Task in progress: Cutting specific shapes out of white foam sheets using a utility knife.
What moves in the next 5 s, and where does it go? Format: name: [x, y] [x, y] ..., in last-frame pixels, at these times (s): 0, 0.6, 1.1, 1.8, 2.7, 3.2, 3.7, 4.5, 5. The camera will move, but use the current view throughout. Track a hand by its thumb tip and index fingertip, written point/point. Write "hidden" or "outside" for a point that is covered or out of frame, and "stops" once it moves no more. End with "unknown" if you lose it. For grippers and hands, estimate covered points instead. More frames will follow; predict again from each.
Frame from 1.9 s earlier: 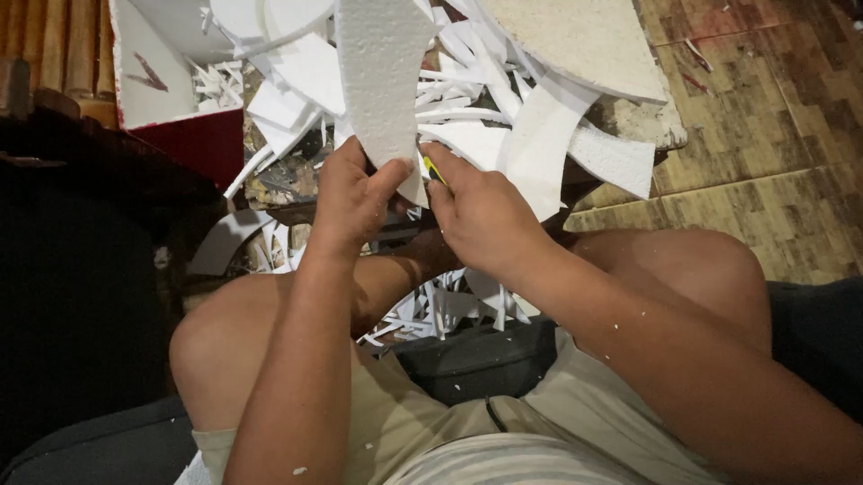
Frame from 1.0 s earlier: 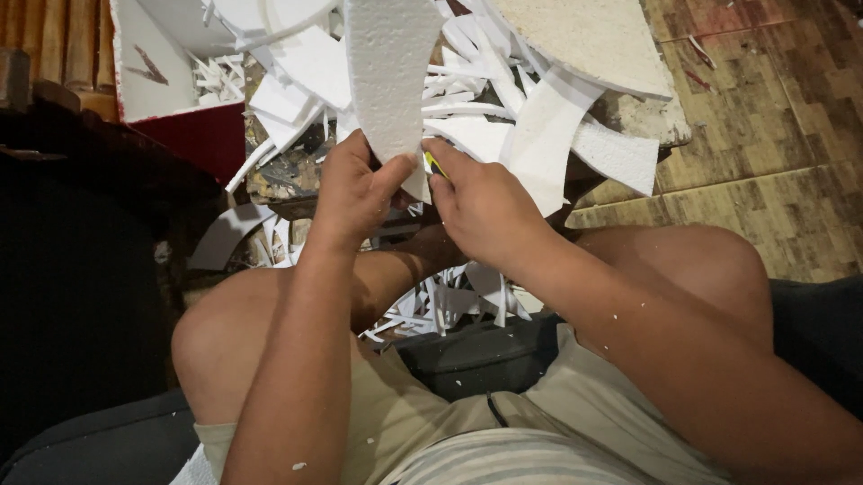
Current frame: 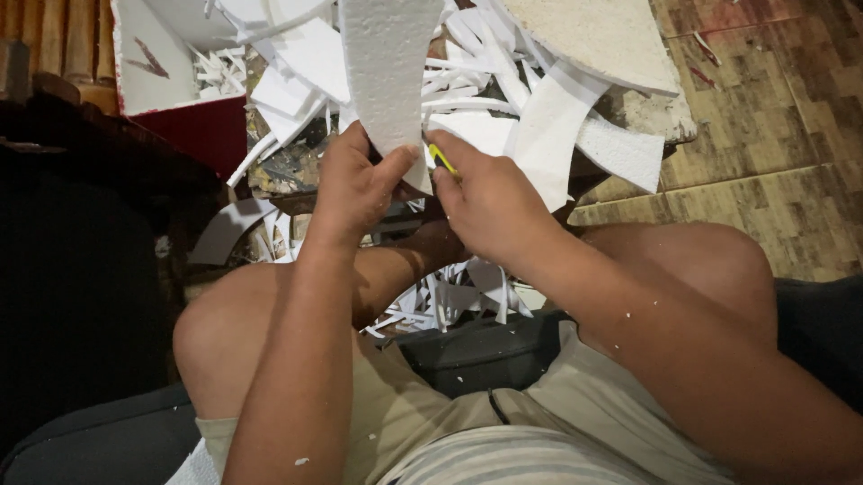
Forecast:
curved white foam piece: [387, 65] [382, 64] [381, 66] [368, 67] [382, 68] [394, 71] [375, 71] [361, 68] [372, 70]
yellow utility knife: [441, 159] [441, 172] [438, 167] [439, 174] [438, 174] [440, 170] [437, 167] [438, 183] [440, 175]
left hand: [414, 145]/[402, 145] [412, 143]/[401, 146] [413, 143]/[402, 148] [414, 165]/[402, 157] [409, 147]/[398, 139] [413, 146]/[406, 138] [420, 149]/[407, 142] [408, 143]/[394, 138] [415, 146]/[400, 143]
right hand: [444, 175]/[433, 140] [443, 189]/[434, 157] [443, 183]/[434, 151] [443, 188]/[434, 156] [440, 191]/[432, 158] [442, 184]/[434, 151] [440, 180]/[432, 149] [446, 199]/[433, 166] [442, 193]/[429, 160]

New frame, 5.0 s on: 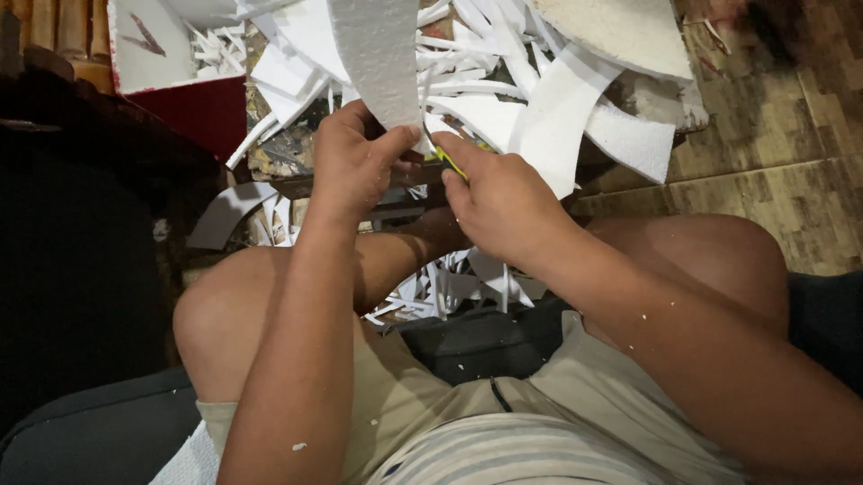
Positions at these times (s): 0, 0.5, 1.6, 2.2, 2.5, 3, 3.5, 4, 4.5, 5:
curved white foam piece: [378, 47] [374, 48] [368, 45] [355, 42] [337, 26] [460, 57] [471, 48] [461, 57] [417, 93] [389, 97]
yellow utility knife: [446, 159] [446, 169] hidden hidden [463, 149] [540, 112] [557, 121] [561, 108] [535, 123] [521, 63]
left hand: [422, 129]/[405, 125] [418, 132]/[405, 130] [421, 128]/[403, 123] [415, 126]/[400, 124] [405, 121]/[392, 118] [442, 175]/[441, 163] [386, 128]/[386, 123] [349, 104]/[350, 108] [484, 101]/[475, 137] [440, 96]/[434, 119]
right hand: [448, 177]/[436, 143] [451, 185]/[440, 151] [449, 175]/[441, 146] [446, 177]/[440, 146] [467, 167]/[455, 131] [524, 57]/[520, 44] [531, 59]/[534, 53] [544, 42]/[545, 49] [520, 59]/[516, 67] [513, 84]/[517, 35]

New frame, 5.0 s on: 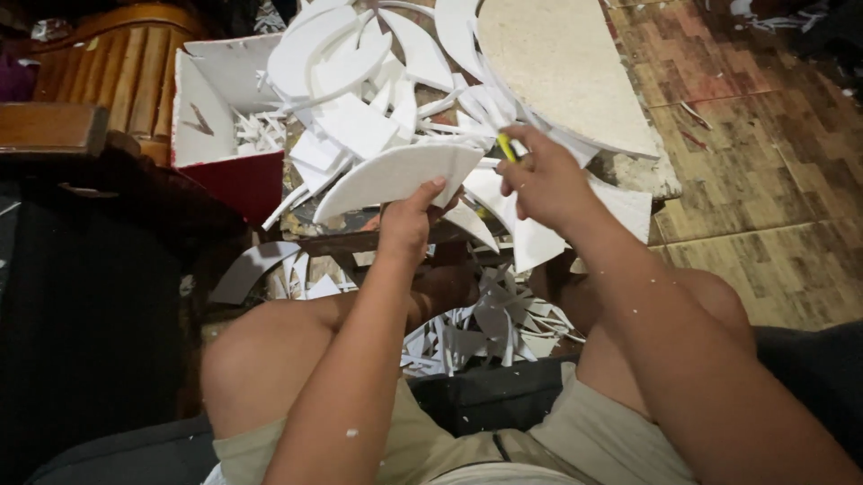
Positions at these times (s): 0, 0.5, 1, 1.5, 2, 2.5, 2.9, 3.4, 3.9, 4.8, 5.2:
yellow utility knife: [508, 150] [490, 170] [488, 173] [484, 167] [481, 163] [483, 167] stops
right hand: [503, 165]/[505, 129] [494, 183]/[479, 153] [493, 189]/[478, 159] [490, 178]/[477, 152] [482, 179]/[471, 153] [488, 182]/[477, 159] stops

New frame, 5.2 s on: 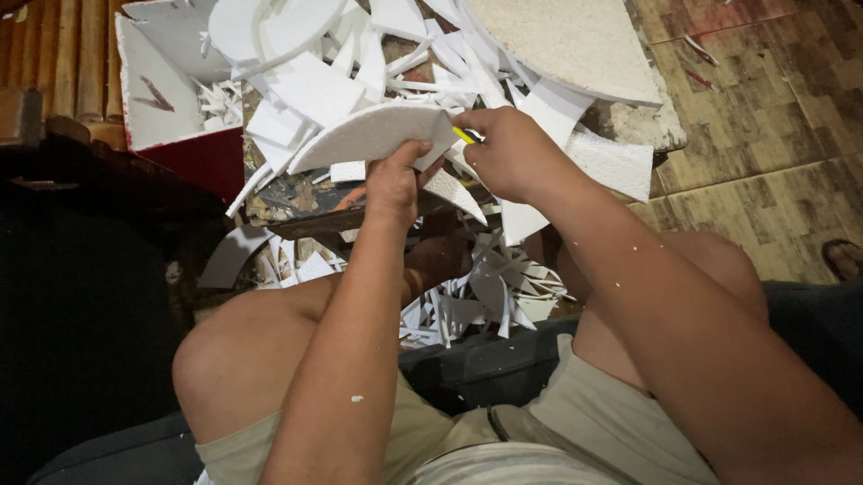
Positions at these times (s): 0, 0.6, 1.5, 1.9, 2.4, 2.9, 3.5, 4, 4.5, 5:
curved white foam piece: [376, 133] [377, 132] [388, 125] [383, 122] [400, 160] [399, 201] [424, 221] [427, 206] [422, 197] [421, 196]
yellow utility knife: [465, 135] [462, 135] [489, 105] [498, 96] [463, 147] [457, 157] [455, 144] [454, 139] [462, 145] [463, 158]
left hand: [433, 134]/[425, 145] [435, 133]/[428, 146] [429, 145]/[416, 134] [430, 153]/[408, 148] [413, 174]/[402, 150] [399, 190]/[357, 127] [429, 213]/[399, 129] [431, 190]/[401, 125] [417, 181]/[395, 116] [420, 182]/[393, 114]
right hand: [474, 151]/[459, 125] [470, 155]/[450, 126] [491, 124]/[484, 80] [481, 122]/[486, 95] [451, 170]/[449, 172] [465, 173]/[449, 146] [447, 164]/[443, 159] [446, 162]/[441, 155] [462, 165]/[449, 128] [466, 175]/[450, 135]

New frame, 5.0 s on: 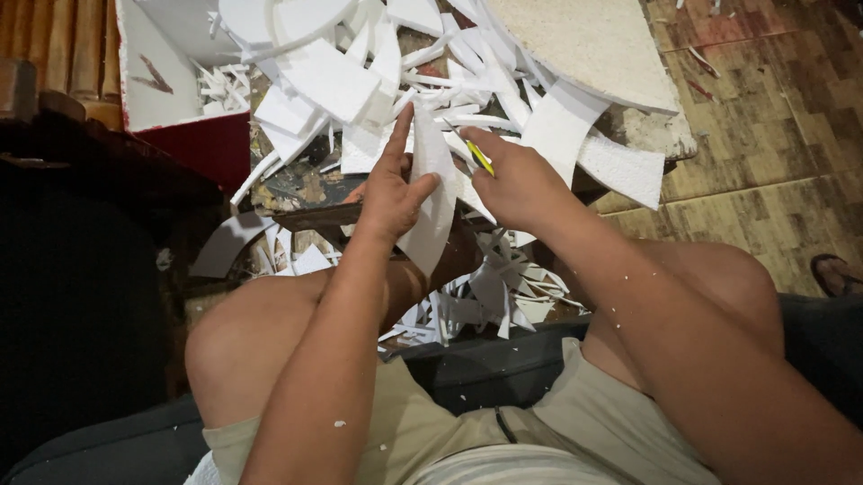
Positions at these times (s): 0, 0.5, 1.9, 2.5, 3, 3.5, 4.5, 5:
yellow utility knife: [479, 156] [473, 168] [469, 174] [470, 176] stops
right hand: [482, 173]/[466, 132] [475, 189]/[464, 148] [472, 189]/[454, 150] [473, 190]/[454, 153] [473, 193]/[456, 156] stops

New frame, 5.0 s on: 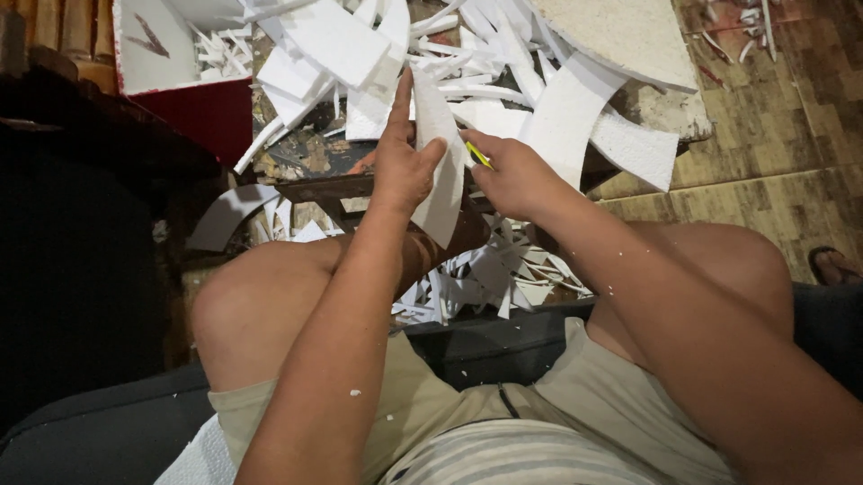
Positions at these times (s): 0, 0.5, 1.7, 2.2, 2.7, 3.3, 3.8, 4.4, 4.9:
curved white foam piece: [440, 160] [438, 159] [429, 160] [404, 133] [382, 128] [371, 102] [376, 104] [391, 114] [422, 115]
yellow utility knife: [477, 154] [477, 157] [502, 123] [483, 143] [483, 148] [505, 113] [499, 120] [502, 121] [510, 118]
left hand: [437, 143]/[406, 71] [435, 141]/[402, 70] [427, 133]/[384, 92] [383, 106]/[332, 76] [351, 106]/[309, 95] [427, 140]/[412, 119] [432, 146]/[419, 119] [438, 166]/[431, 132] [454, 178]/[442, 162]
right hand: [479, 167]/[465, 132] [476, 170]/[466, 133] [502, 146]/[498, 112] [464, 163]/[462, 164] [466, 173]/[462, 165] [484, 150]/[474, 133] [463, 135]/[464, 134] [464, 141]/[465, 143] [473, 136]/[473, 137]

